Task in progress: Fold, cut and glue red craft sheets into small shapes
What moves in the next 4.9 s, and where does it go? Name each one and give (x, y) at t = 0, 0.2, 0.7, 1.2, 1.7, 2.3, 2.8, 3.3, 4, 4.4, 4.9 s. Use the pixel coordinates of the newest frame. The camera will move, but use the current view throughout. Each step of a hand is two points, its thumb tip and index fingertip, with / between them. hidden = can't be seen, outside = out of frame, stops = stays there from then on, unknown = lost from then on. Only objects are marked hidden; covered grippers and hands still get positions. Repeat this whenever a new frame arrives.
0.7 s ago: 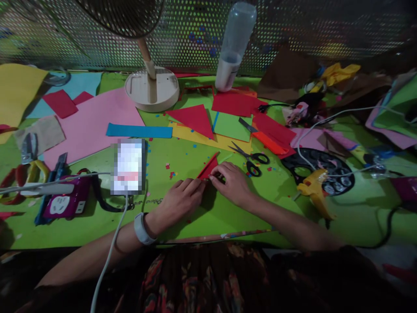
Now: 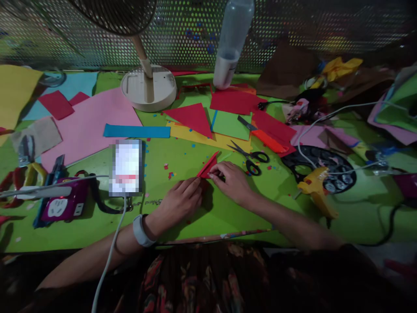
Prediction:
folded red craft sheet: (208, 168) (208, 168) (208, 167) (209, 168) (202, 170) (193, 176) (195, 172) (197, 170) (197, 171) (197, 170) (195, 173)
left hand: (200, 196)/(205, 186) (200, 195)/(206, 182) (200, 194)/(205, 185) (199, 194)/(205, 185) (197, 201)/(200, 189) (198, 207)/(202, 191) (195, 197)/(195, 182) (202, 199)/(196, 182) stops
right hand: (211, 174)/(211, 174) (211, 174)/(211, 176) (210, 174)/(210, 173) (215, 183)/(210, 172) (209, 187)/(203, 175) (206, 187)/(199, 175) (206, 187)/(198, 175) (205, 187)/(197, 175) (204, 190)/(198, 176) (204, 189)/(199, 176) (198, 179)/(207, 185)

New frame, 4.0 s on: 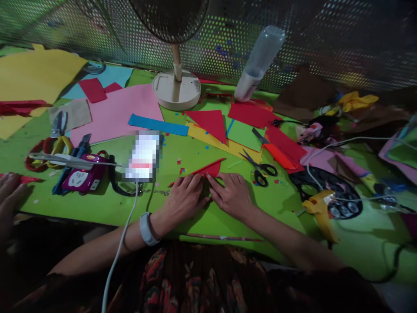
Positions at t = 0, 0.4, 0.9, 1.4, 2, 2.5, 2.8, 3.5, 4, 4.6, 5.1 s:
folded red craft sheet: (208, 170) (208, 170) (205, 172) (207, 172) (208, 172) (208, 173) (208, 173) (207, 174) (206, 191) (202, 182) (202, 181)
left hand: (206, 197)/(205, 182) (205, 196)/(205, 182) (208, 197)/(206, 184) (207, 196)/(206, 185) (206, 173)/(199, 171) (202, 173)/(198, 171) (200, 176)/(200, 170) (201, 181)/(196, 175) (188, 190)/(189, 193) (190, 192)/(195, 189) (188, 188)/(195, 185)
right hand: (212, 190)/(207, 176) (212, 188)/(209, 176) (207, 179)/(214, 186) (211, 181)/(219, 188) (210, 180)/(218, 186) (207, 179)/(217, 187) (207, 179)/(216, 187) (209, 177)/(217, 184) (210, 183)/(215, 187) (205, 178)/(209, 177) (209, 178)/(212, 179)

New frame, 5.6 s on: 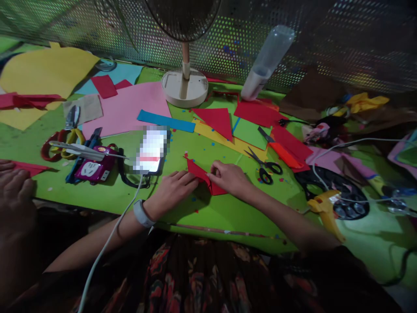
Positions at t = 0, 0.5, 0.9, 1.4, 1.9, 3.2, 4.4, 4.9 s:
folded red craft sheet: (206, 178) (205, 178) (205, 177) (201, 175) (201, 175) (199, 174) (199, 174) (204, 171)
left hand: (192, 185)/(199, 182) (197, 179)/(198, 177) (197, 180)/(197, 179) (197, 180)/(196, 179) (195, 181)/(196, 180) (201, 203)/(199, 186) (195, 201)/(197, 185) (199, 175)/(189, 186)
right hand: (208, 174)/(212, 175) (208, 177)/(212, 176) (208, 175)/(213, 176) (204, 179)/(206, 180) (202, 178)/(205, 179) (204, 179)/(206, 176) (205, 180)/(205, 178) (206, 174)/(209, 172)

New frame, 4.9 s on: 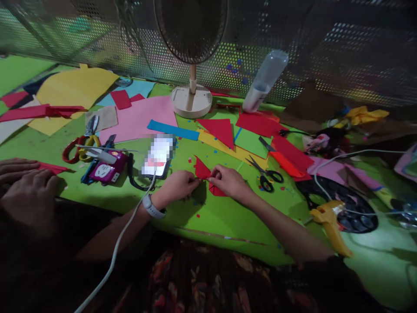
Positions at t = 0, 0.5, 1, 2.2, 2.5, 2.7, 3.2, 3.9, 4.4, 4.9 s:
folded red craft sheet: (207, 177) (206, 175) (209, 178) (206, 173) (209, 159) (209, 158) (209, 166) (207, 164) (202, 158) (201, 155)
left hand: (201, 180)/(192, 191) (204, 176)/(191, 189) (198, 179)/(186, 191) (208, 162)/(212, 162) (208, 159)/(213, 160) (205, 156)/(217, 161) (203, 157)/(207, 159) (206, 161)/(206, 157) stops
right hand: (208, 179)/(211, 177) (209, 179)/(211, 178) (217, 181)/(222, 179) (215, 177)/(207, 173) (215, 166)/(215, 168) (215, 166)/(215, 170) (217, 169)/(213, 165) (217, 171)/(211, 167) (214, 178)/(206, 172) (213, 178)/(207, 175)

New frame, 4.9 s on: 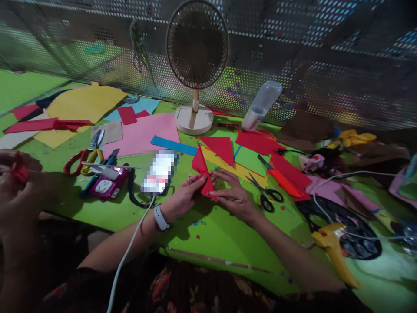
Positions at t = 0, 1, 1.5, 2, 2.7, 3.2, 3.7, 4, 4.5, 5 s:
left hand: (208, 179)/(210, 176) (210, 182)/(211, 181) (211, 182)/(211, 179) (212, 184)/(212, 183) stops
right hand: (214, 198)/(209, 194) (216, 195)/(213, 192) (216, 188)/(216, 190) (215, 187)/(217, 190) (216, 187)/(218, 189) (214, 190)/(215, 192) stops

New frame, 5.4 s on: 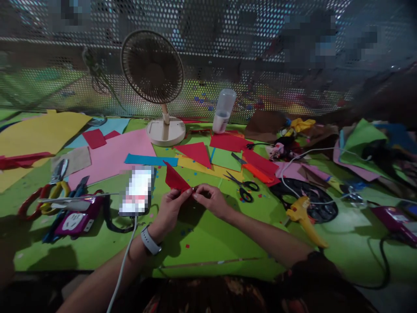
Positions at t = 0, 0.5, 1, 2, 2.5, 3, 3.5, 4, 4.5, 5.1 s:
right hand: (193, 195)/(195, 197) (195, 194)/(195, 192) (194, 194)/(195, 199) (193, 196)/(196, 201) (191, 197)/(192, 201) (190, 200)/(191, 204) (190, 200)/(191, 205) (195, 193)/(196, 199) (194, 195)/(194, 200) (189, 204)/(191, 208)

